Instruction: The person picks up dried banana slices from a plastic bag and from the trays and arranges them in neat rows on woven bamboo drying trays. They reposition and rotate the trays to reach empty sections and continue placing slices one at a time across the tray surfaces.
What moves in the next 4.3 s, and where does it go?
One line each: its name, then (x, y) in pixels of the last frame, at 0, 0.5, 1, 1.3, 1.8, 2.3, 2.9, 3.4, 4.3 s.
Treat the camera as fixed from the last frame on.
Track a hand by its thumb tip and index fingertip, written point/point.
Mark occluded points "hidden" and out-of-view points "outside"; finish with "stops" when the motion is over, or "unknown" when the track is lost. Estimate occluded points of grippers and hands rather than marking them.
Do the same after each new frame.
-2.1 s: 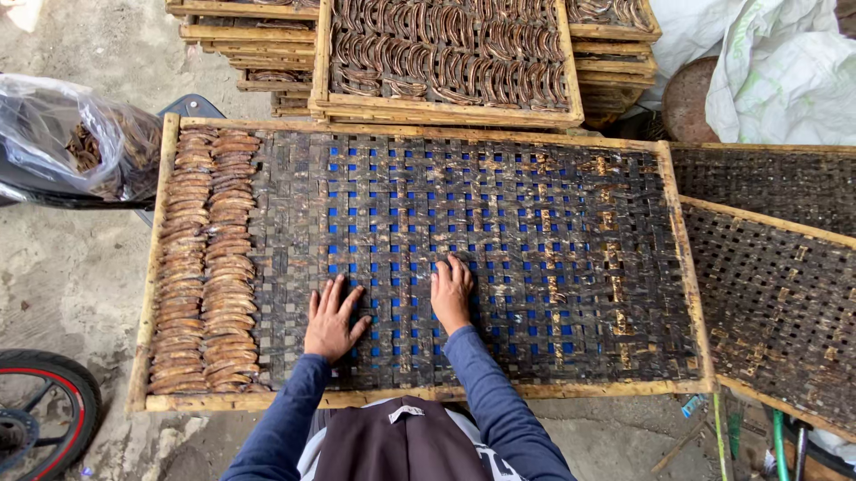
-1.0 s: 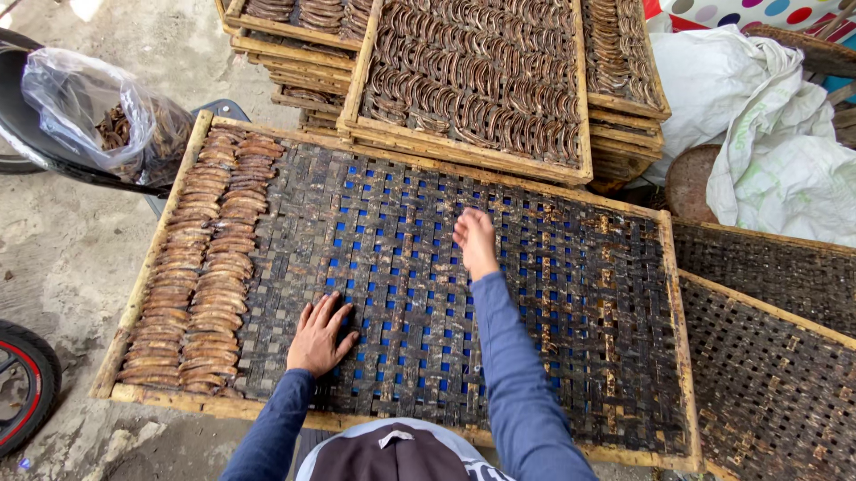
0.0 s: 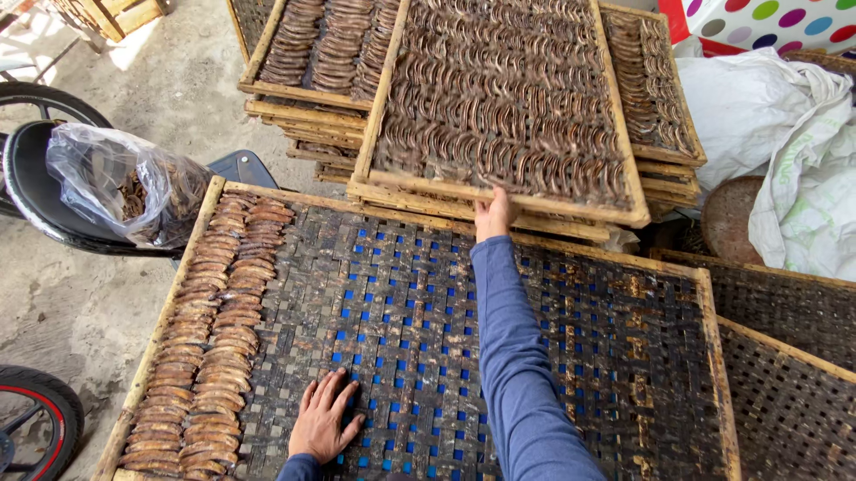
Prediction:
woven bamboo tray of banana slices: (499, 91) (568, 84) (577, 133) (565, 176) (563, 234) (570, 291) (564, 299) (592, 296) (644, 295)
left hand: (362, 414)/(353, 379) (362, 413)/(357, 376) (364, 414)/(357, 376) (364, 414)/(359, 376) (363, 415)/(355, 379) (359, 422)/(352, 386) (355, 422)/(350, 387) (433, 408)/(428, 385) (592, 431)/(574, 409)
right hand: (496, 181)/(504, 183) (642, 178)/(645, 178) (681, 291)/(680, 289) (680, 388)/(681, 379) (688, 463)/(680, 458) (621, 460)/(631, 457) (630, 467)/(624, 471) (643, 468)/(643, 450) (733, 462)/(743, 450)

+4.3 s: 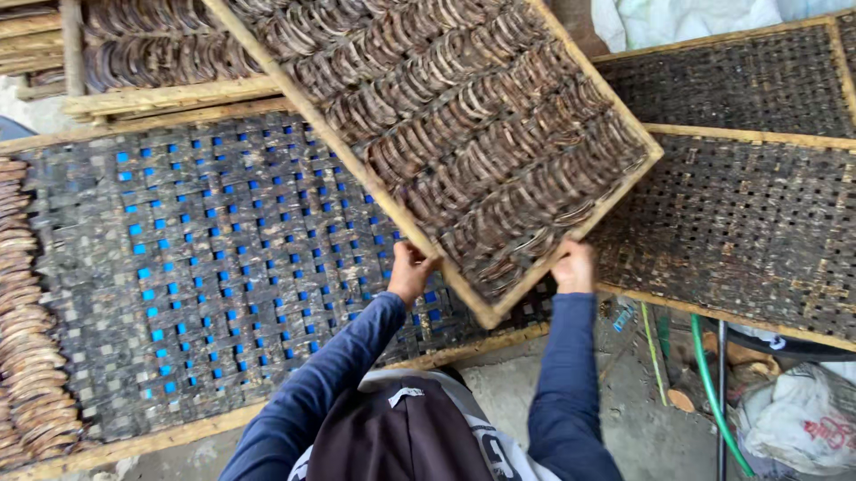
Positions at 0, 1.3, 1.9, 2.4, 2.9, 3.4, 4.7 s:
woven bamboo tray of banana slices: (428, 100) (444, 134) (446, 145) stops
bunch of dried banana slices: hidden (511, 263) (511, 263) (511, 263) (504, 265) (514, 255) (529, 255)
small pale bamboo stick: hidden hidden (487, 248) (430, 262) hidden hidden hidden
left hand: (439, 252)/(421, 241) (469, 308)/(476, 277) (477, 271)/(471, 254) (443, 266)/(448, 261) (486, 309)/(474, 283) (495, 307)/(482, 287) (493, 301)/(491, 288)
right hand: (562, 229)/(567, 215) (548, 244)/(549, 236) (492, 250)/(486, 247) (536, 240)/(539, 233) (512, 270)/(520, 257) (505, 255)/(525, 241) (533, 268)/(537, 254)

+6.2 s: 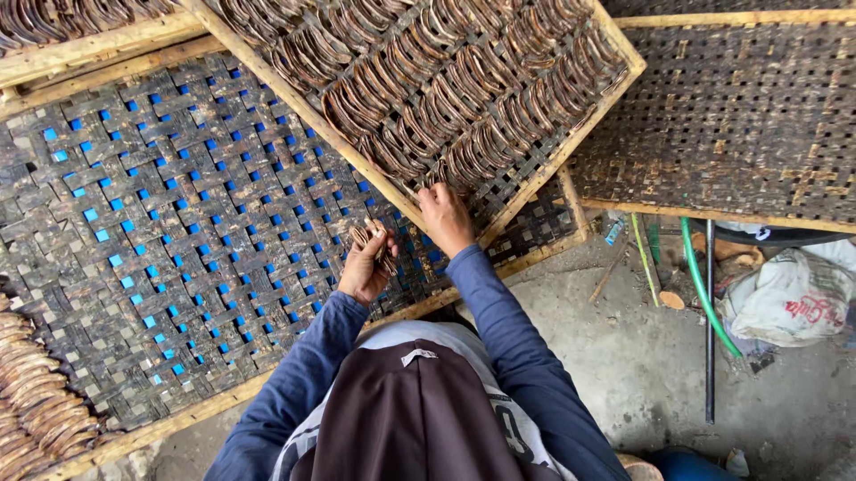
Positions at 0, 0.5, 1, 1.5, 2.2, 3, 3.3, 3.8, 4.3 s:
bunch of dried banana slices: (373, 244) (372, 243) (397, 227) (383, 224) (531, 99) (559, 88) (544, 112) (531, 128) (508, 146)
left hand: (380, 232)/(378, 229) (382, 234)/(382, 228) (404, 221)/(399, 215) (398, 221)/(389, 219) (521, 113)/(533, 86) (559, 83)/(572, 74) (545, 104)/(554, 97) (525, 127)/(544, 112) (495, 149)/(520, 129)
right hand: (424, 197)/(424, 188) (455, 189)/(463, 178) (453, 199)/(453, 181) (578, 50)/(612, 30) (566, 72)/(592, 49) (553, 104)/(574, 92) (530, 122)/(565, 106) (517, 146)/(547, 129) (494, 158)/(526, 137)

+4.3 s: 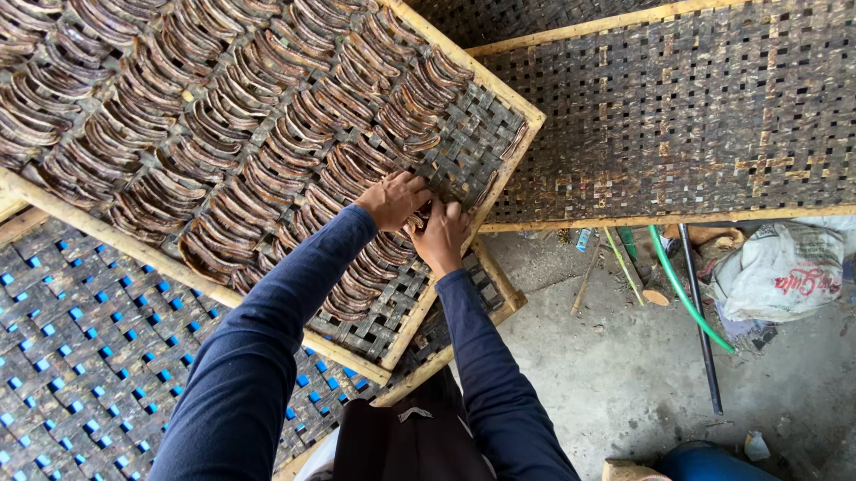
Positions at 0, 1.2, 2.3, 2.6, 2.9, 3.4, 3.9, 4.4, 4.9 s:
woven bamboo tray of banana slices: (227, 120) (227, 120) (227, 120) (227, 120) (227, 120) (227, 120) (227, 120) (207, 79) (198, 102)
bunch of dried banana slices: (420, 215) (380, 261) (344, 302) (332, 293) (203, 390) (185, 420) (159, 451) stops
left hand: (406, 223)/(430, 195) (375, 267)/(394, 232) (337, 306)/(343, 280) (335, 303)/(325, 273) (221, 389)/(186, 382) (212, 432)/(123, 423) (268, 351)/(249, 346) (280, 318)/(288, 326) (193, 386)/(223, 385)
right hand: (408, 231)/(438, 201) (358, 276)/(392, 233) (352, 310)/(353, 291) (346, 297)/(338, 271) (213, 382)/(184, 377) (237, 404)/(171, 384) (421, 64)/(426, 50) (431, 4)/(446, 30) (485, 112)/(476, 116)

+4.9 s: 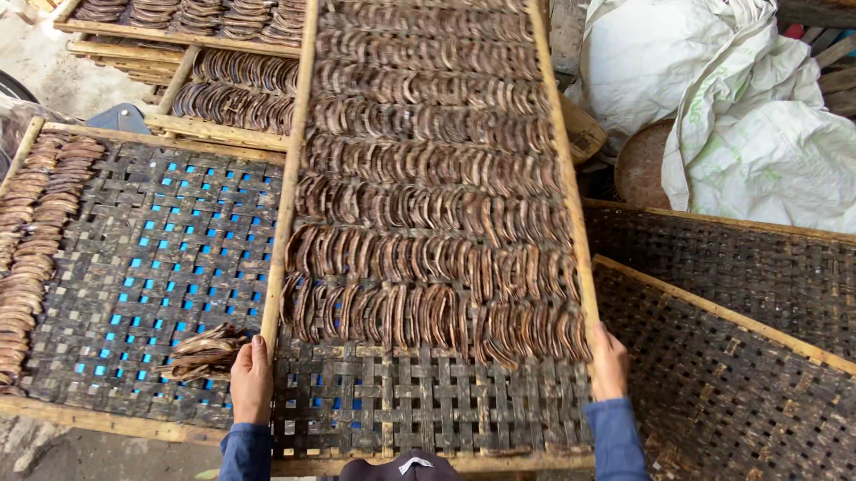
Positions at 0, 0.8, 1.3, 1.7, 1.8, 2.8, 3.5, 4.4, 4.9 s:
woven bamboo tray of banana slices: (425, 187) (414, 232) (269, 243) (232, 199) (255, 196) (327, 126) (386, 145) (354, 130) (354, 130)
single dried banana slice: hidden hidden hidden hidden hidden hidden (145, 157) (236, 287) (232, 317)
left hand: (258, 337)/(269, 353) (224, 250)/(261, 264) (187, 421)/(253, 384) (53, 342)/(70, 340) (44, 338)/(66, 334) (50, 209)/(50, 185) (163, 182)/(150, 164) (222, 296)/(218, 290) (218, 319)/(221, 312)
right hand: (600, 326)/(590, 323) (593, 399)/(581, 398) (465, 386)/(458, 378) (346, 332)/(331, 343) (439, 278)/(413, 283) (481, 249)/(482, 230) (461, 289)/(472, 279) (247, 289)/(251, 279) (238, 316)/(241, 311)

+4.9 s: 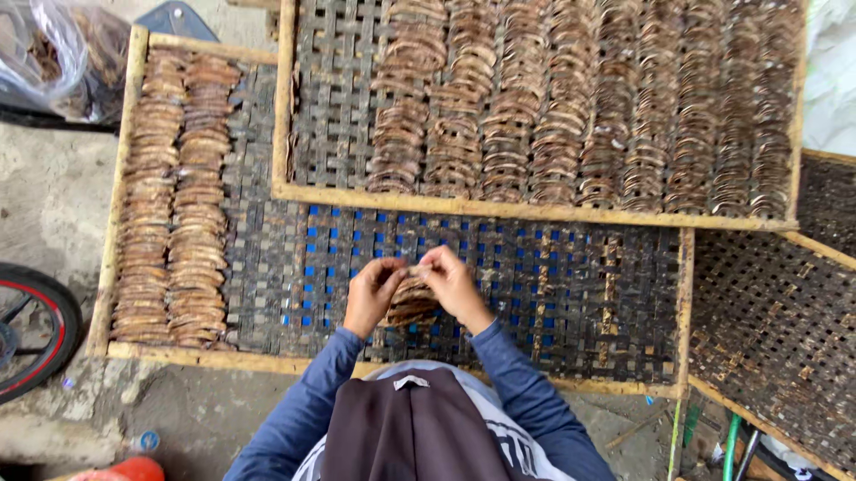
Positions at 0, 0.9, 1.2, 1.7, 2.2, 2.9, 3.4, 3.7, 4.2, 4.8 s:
bunch of dried banana slices: hidden outside outside outside (415, 19) (416, 78) (411, 120) (406, 153) (398, 189) (394, 204)
left hand: (403, 273)/(400, 265) (388, 58)/(382, 30) (400, 0)/outside outside (406, 6)/outside (412, 80)/(409, 47) (404, 126)/(402, 98) (400, 155)/(404, 126) (399, 195)/(396, 159) (390, 201)/(390, 179)
right hand: (421, 269)/(423, 264) (448, 41)/(455, 21) outside outside (423, 21)/outside (426, 91)/(425, 57) (414, 136)/(416, 90) (407, 159)/(409, 122) (397, 200)/(396, 154) (399, 210)/(398, 181)

